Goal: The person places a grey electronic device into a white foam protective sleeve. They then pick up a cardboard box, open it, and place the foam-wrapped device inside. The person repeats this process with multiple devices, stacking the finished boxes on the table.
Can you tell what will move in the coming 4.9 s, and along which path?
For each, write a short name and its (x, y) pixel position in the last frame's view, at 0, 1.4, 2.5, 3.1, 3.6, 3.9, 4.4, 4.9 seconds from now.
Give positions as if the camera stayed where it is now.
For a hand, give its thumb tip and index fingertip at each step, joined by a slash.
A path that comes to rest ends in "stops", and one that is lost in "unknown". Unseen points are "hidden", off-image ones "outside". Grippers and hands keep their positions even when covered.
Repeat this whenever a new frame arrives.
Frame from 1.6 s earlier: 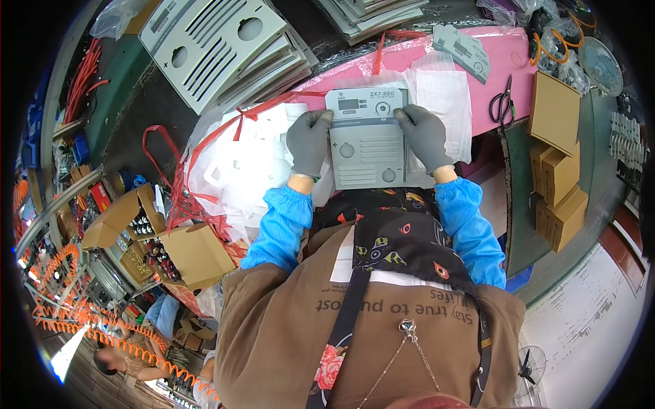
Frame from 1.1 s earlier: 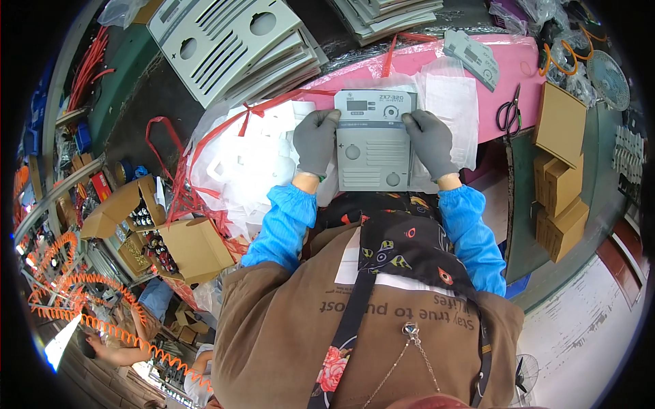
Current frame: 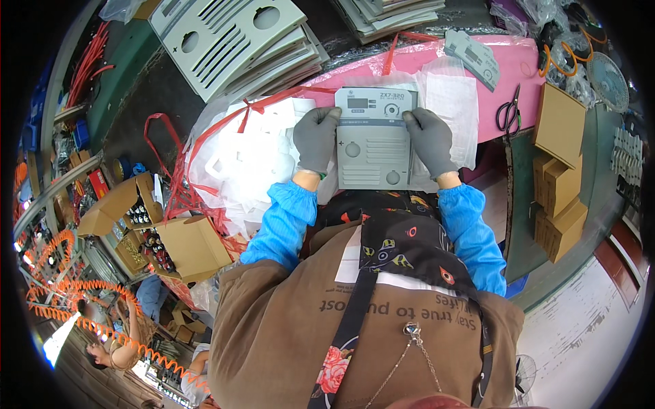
grey vented metal panel: (375, 141) (377, 150) (219, 18) stops
grey printed faceplate sticker: hidden hidden (464, 48) (454, 160) (438, 183) (436, 189) (426, 189) (427, 183)
left hand: (337, 112)/(334, 114) (319, 123)/(336, 120) (350, 137)/(334, 116) (463, 167)/(442, 142) (440, 191)/(427, 173) (438, 203)/(424, 177) (425, 204)/(413, 170) (418, 179)/(414, 169)
right hand: (406, 115)/(411, 119) (426, 186)/(426, 153) (462, 60)/(460, 53) (454, 175)/(464, 147) (440, 198)/(461, 178) (437, 199)/(460, 182) (426, 207)/(447, 183) (431, 199)/(446, 173)

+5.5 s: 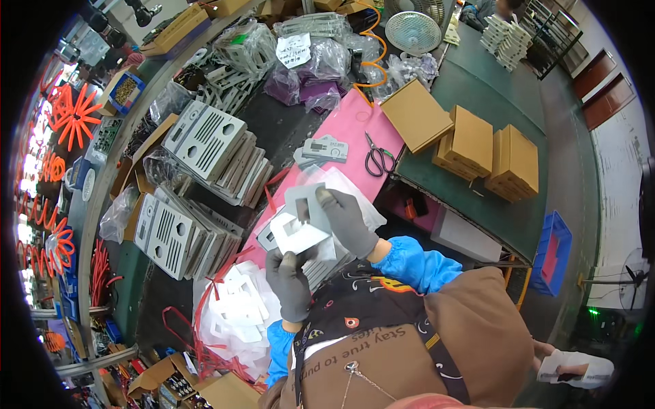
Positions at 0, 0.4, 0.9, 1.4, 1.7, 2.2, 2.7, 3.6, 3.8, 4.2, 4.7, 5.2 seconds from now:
grey printed faceplate sticker: (307, 208) (308, 213) (352, 198) (302, 273) (302, 261) (290, 250) (289, 229) stops
white sticker backing paper: (297, 235) (302, 239) (247, 286) (240, 296) stops
left hand: (293, 255)/(293, 247) (282, 248)/(283, 246) (226, 296)/(229, 298) (281, 276)/(291, 282) (287, 274)/(293, 276) (262, 270)/(268, 269) (271, 250)/(274, 253) stops
right hand: (319, 194)/(311, 206) (312, 201)/(323, 207) (345, 178)/(350, 175) (311, 275)/(300, 273) (312, 276)/(304, 277) (316, 234)/(322, 239) (308, 217)/(315, 216) stops

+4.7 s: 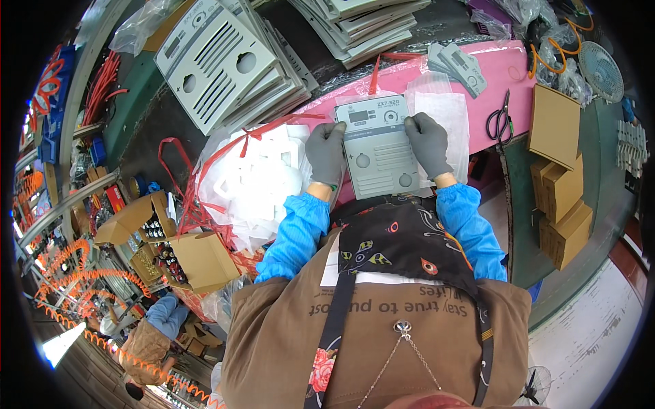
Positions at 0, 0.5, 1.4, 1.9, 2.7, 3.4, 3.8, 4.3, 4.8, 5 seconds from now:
grey vented metal panel: (379, 147) (379, 147) (379, 147) (380, 148) (408, 139) (204, 49) (211, 57) stops
grey printed faceplate sticker: (372, 117) (372, 116) (373, 116) (373, 110) (399, 101) (179, 28) (184, 26) stops
grey printed faceplate sticker: hidden hidden hidden hidden hidden (453, 63) (440, 58) (496, 67) (518, 142) (528, 151)
bunch of white foam sheets: (441, 125) (441, 125) (441, 125) (441, 125) (441, 125) (441, 125) (441, 125) (441, 125) (435, 126) (426, 113)
left hand: (342, 126)/(341, 130) (342, 126)/(340, 129) (343, 124)/(339, 128) (356, 147)/(341, 139) (368, 173)/(355, 150) (169, 55)/(165, 64) (158, 56)/(128, 61) (383, 163)/(366, 151) (457, 137)/(452, 115) (464, 141)/(462, 110)
right hand: (408, 120)/(414, 128) (408, 120)/(414, 128) (407, 120)/(414, 127) (404, 125)/(417, 131) (452, 155)/(450, 138) (478, 79)/(478, 69) (444, 62)/(444, 51) (496, 78)/(497, 58) (525, 150)/(530, 129) (534, 158)/(538, 138)

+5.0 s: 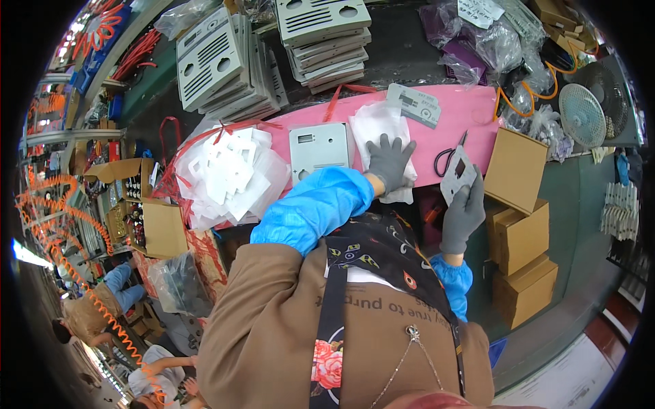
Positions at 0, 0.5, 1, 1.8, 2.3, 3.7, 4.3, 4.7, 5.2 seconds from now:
grey printed faceplate sticker: (460, 177) (480, 162) (396, 141) (277, 170) (287, 160) (335, 132) (317, 198) (328, 186) (320, 139)
bunch of white foam sheets: (383, 146) (374, 130) (235, 172) (216, 178) stops
left hand: (409, 174)/(411, 144) (380, 152)/(383, 139) (250, 152)/(232, 141) (266, 166)/(271, 163) (281, 155)/(291, 155) (183, 145)/(177, 146) (309, 169)/(306, 163) (301, 190)/(305, 194) (294, 145)/(294, 150)
right hand: (469, 187)/(477, 168) (492, 173)/(503, 162) (420, 146)/(420, 120) (309, 161)/(287, 139) (314, 160)/(302, 134) (341, 110)/(350, 103) (317, 214)/(322, 196) (367, 187)/(360, 192) (349, 141)/(356, 143)

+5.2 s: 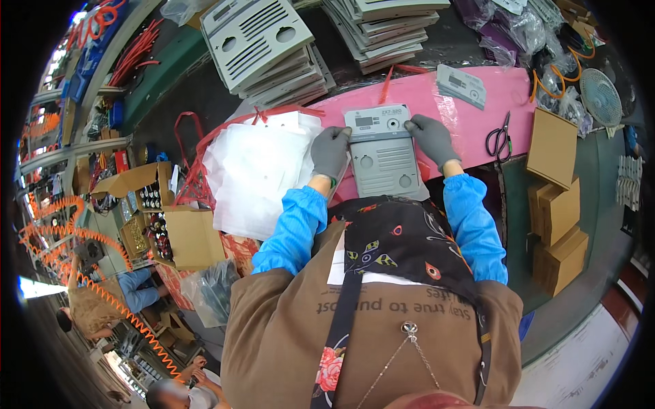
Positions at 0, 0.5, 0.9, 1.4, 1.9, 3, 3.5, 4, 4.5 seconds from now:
grey vented metal panel: (382, 152) (382, 152) (382, 152) (382, 152) (382, 152) (384, 152) (389, 154) (416, 200) (387, 173)
white foam sheet: hidden hidden hidden hidden hidden hidden hidden (406, 159) (402, 141)
left hand: (349, 131)/(347, 135) (349, 134)/(350, 139) (350, 134)/(349, 139) (350, 134)/(349, 140) (350, 135)/(349, 140) (348, 133)/(333, 135) (359, 127)/(340, 133) (376, 161)/(376, 141) (380, 145)/(379, 129)
right hand: (407, 124)/(412, 126) (406, 125)/(411, 130) (406, 126)/(410, 128) (406, 126)/(410, 129) (407, 126)/(410, 129) (402, 122)/(403, 123) (398, 127)/(407, 128) (440, 205)/(443, 183) (435, 193)/(428, 165)

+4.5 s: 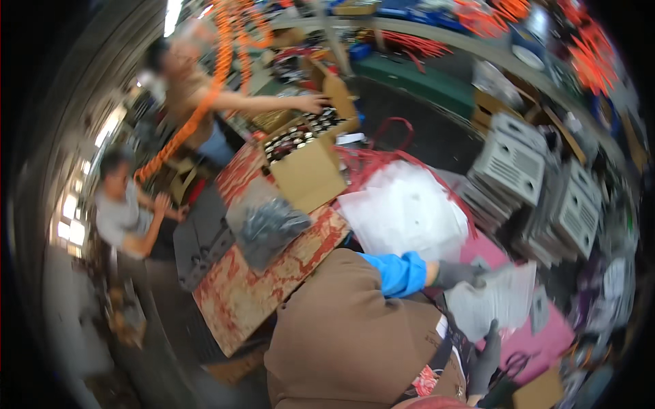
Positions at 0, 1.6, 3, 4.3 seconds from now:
grey vented metal panel: (489, 302) (546, 186) stops
white foam sheet: (493, 299) (503, 324) (501, 330) (443, 244)
left hand: (483, 288)/(487, 280) (446, 257)/(448, 255) (451, 254)/(450, 240) (442, 221)/(437, 214)
right hand: (475, 345)/(491, 325) (491, 328)/(490, 331) (507, 338)/(507, 340) (502, 351)/(496, 346)

